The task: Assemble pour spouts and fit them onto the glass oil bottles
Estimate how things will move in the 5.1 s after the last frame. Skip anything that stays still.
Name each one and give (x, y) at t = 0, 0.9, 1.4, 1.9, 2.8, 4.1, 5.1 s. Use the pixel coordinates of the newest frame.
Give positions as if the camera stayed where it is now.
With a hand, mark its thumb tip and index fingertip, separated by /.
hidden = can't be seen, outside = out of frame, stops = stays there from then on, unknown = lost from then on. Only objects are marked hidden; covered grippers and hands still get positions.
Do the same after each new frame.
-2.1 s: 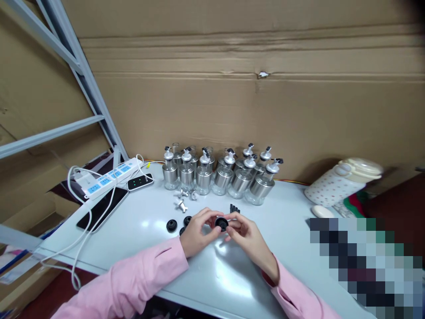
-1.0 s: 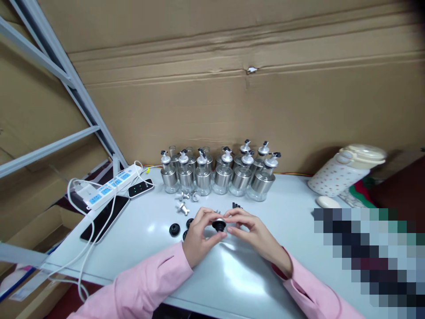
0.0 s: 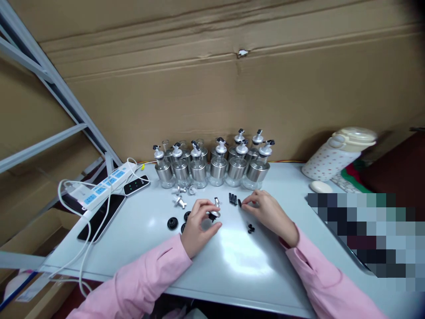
silver pour spout with black stopper: (214, 212) (216, 223) (214, 214) (218, 220) (222, 224) (223, 225) (244, 133)
black spout flip lever: (240, 203) (227, 223) (227, 231) (229, 209) (227, 214) (225, 214) (241, 124)
left hand: (220, 224)/(220, 213) (224, 227)/(221, 230) (217, 222)/(220, 218) (223, 229)/(215, 207) (228, 237)/(224, 206) (227, 236)/(218, 203) (215, 225)/(219, 207)
right hand: (242, 205)/(242, 208) (231, 221)/(230, 220) (231, 233)/(227, 232) (232, 214)/(229, 212) (231, 218)/(230, 216) (229, 221)/(223, 223) (232, 114)/(241, 137)

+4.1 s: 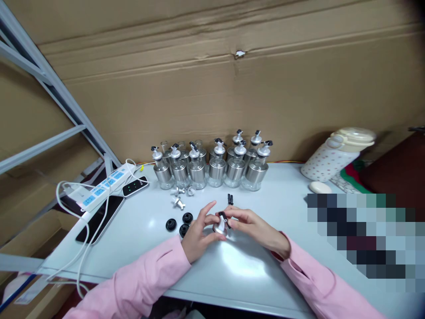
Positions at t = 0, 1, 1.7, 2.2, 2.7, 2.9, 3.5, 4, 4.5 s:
silver pour spout with black stopper: (220, 226) (244, 133) (217, 130) (272, 112) (235, 220) (234, 201) (224, 212) (222, 216) (223, 187)
black spout flip lever: (222, 214) (246, 125) hidden hidden (235, 214) (241, 185) (229, 194) (227, 202) (227, 177)
glass oil bottle with steel sleeve: hidden hidden hidden (224, 157) (215, 237) (220, 230) (220, 231) (215, 237) (214, 215)
left hand: (224, 237)/(216, 203) (213, 226)/(216, 208) (218, 228)/(222, 215) (226, 245)/(206, 198) (229, 256)/(224, 225) (230, 255)/(224, 224) (231, 257)/(225, 226) (230, 257)/(229, 223) (221, 236)/(208, 197)
right hand: (227, 222)/(220, 224) (228, 115)/(237, 138) (215, 135)/(215, 134) (237, 123)/(241, 124) (218, 227)/(224, 231) (219, 189)/(219, 203) (211, 197)/(211, 210) (205, 208)/(206, 230) (212, 183)/(215, 186)

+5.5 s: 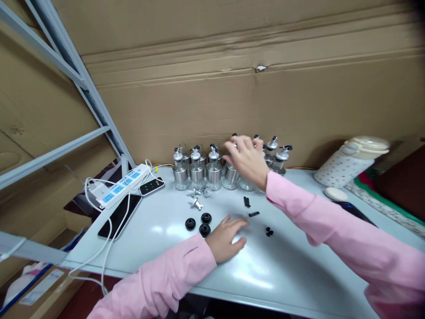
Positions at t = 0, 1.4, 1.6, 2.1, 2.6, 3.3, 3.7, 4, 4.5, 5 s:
silver pour spout: (197, 204) (243, 214) (251, 224) (239, 211) (242, 213) (247, 219) stops
small black spout plug: (268, 229) (268, 229) (268, 229) (268, 229) (268, 229) (268, 229) (268, 229) (270, 226) (265, 220) (252, 207)
left hand: (246, 243)/(253, 225) (240, 219)/(249, 233) (233, 212)/(239, 233) (229, 208)/(231, 221) (241, 218)/(241, 228) (252, 228)/(253, 237) (250, 225)/(251, 233) stops
right hand: (224, 158)/(224, 152) (242, 208)/(236, 210) (249, 218)/(242, 222) (251, 208)/(246, 207) (251, 206)/(247, 208) (252, 212)/(248, 212) (277, 219)/(274, 221) (272, 223)/(270, 227) (267, 218)/(266, 222) (257, 204)/(255, 208)

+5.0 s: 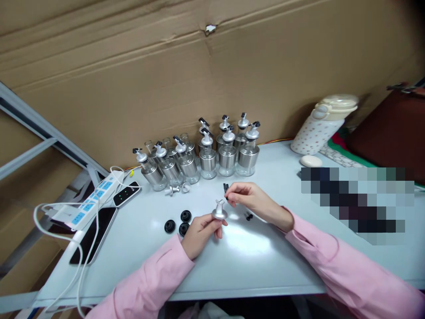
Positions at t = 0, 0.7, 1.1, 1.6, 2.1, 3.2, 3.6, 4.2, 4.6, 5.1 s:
silver pour spout: (219, 211) (221, 215) (224, 219) (226, 215) (231, 201) (228, 220) (230, 224) (227, 204) (227, 207) (224, 208)
round black stopper: (186, 216) (186, 216) (186, 216) (186, 216) hidden (216, 210) (216, 214) (223, 222) (225, 222) (221, 218)
left hand: (222, 219)/(226, 227) (223, 224)/(225, 235) (225, 226)/(227, 238) (221, 233)/(222, 241) (189, 219)/(200, 210) (213, 222)/(222, 221) (216, 222)/(221, 206) (219, 227)/(226, 215) (220, 229)/(223, 215) (217, 225)/(220, 209)
right hand: (227, 195)/(227, 199) (225, 199)/(218, 210) (226, 204)/(219, 217) (230, 196)/(223, 211) (233, 185)/(227, 198) (225, 210)/(223, 220) (224, 221)/(224, 224) (232, 188)/(224, 198) (229, 190)/(223, 202) (230, 193)/(224, 202)

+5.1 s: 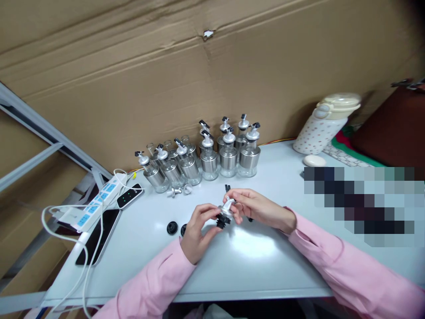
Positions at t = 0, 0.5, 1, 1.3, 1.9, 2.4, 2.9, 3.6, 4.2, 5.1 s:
silver pour spout: (226, 210) (225, 213) (225, 214) (225, 215) (218, 213) (213, 212) (215, 214) (217, 217) (212, 211) (219, 215)
round black stopper: (222, 221) (222, 222) (222, 224) (222, 225) (215, 218) (217, 215) (218, 217) (218, 221) (213, 218) (220, 225)
small black spout plug: hidden hidden hidden hidden hidden hidden hidden hidden (204, 201) (215, 204)
black spout flip lever: hidden hidden hidden hidden hidden hidden hidden (238, 201) (232, 199) (223, 197)
left hand: (219, 228)/(221, 212) (219, 231)/(223, 210) (219, 231)/(226, 213) (218, 231)/(226, 215) (210, 224)/(216, 207) (217, 220)/(214, 207) (218, 222)/(220, 213) (215, 228)/(218, 217) (216, 224)/(218, 210) (224, 229)/(225, 218)
right hand: (231, 195)/(225, 204) (230, 197)/(225, 207) (228, 200)/(226, 210) (227, 202)/(227, 211) (222, 212)/(219, 215) (220, 218)/(217, 212) (224, 226)/(222, 215) (225, 230)/(224, 218) (220, 216)/(217, 213) (227, 198)/(230, 201)

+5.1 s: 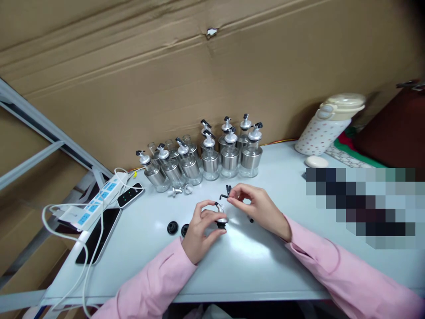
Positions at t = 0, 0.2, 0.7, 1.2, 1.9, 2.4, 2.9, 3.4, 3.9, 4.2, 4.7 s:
silver pour spout: (220, 215) (223, 217) (221, 213) (220, 215) (219, 213) (219, 218) (220, 216) (216, 215) (221, 220) (220, 223) (195, 136)
round black stopper: (221, 225) (223, 227) (221, 223) (221, 224) (219, 223) (219, 229) (220, 225) (216, 226) (220, 231) (218, 233) (200, 145)
black spout flip lever: (224, 197) (223, 199) (219, 201) (221, 198) (220, 201) (218, 206) (217, 205) (216, 204) (220, 207) (221, 208) (189, 123)
left hand: (225, 229)/(226, 218) (228, 232)/(229, 220) (224, 229)/(225, 217) (225, 230)/(226, 217) (222, 229)/(223, 215) (222, 234)/(223, 221) (222, 231)/(224, 218) (218, 231)/(220, 219) (223, 236)/(227, 225) (224, 243)/(222, 219) (212, 233)/(206, 209)
right hand: (228, 198)/(231, 201) (227, 201)/(231, 203) (224, 207)/(226, 207) (227, 203)/(229, 205) (226, 207)/(227, 207) (225, 216)/(227, 214) (224, 214)/(224, 211) (224, 216)/(224, 213) (224, 213)/(223, 212) (226, 217)/(215, 222) (186, 124)/(186, 139)

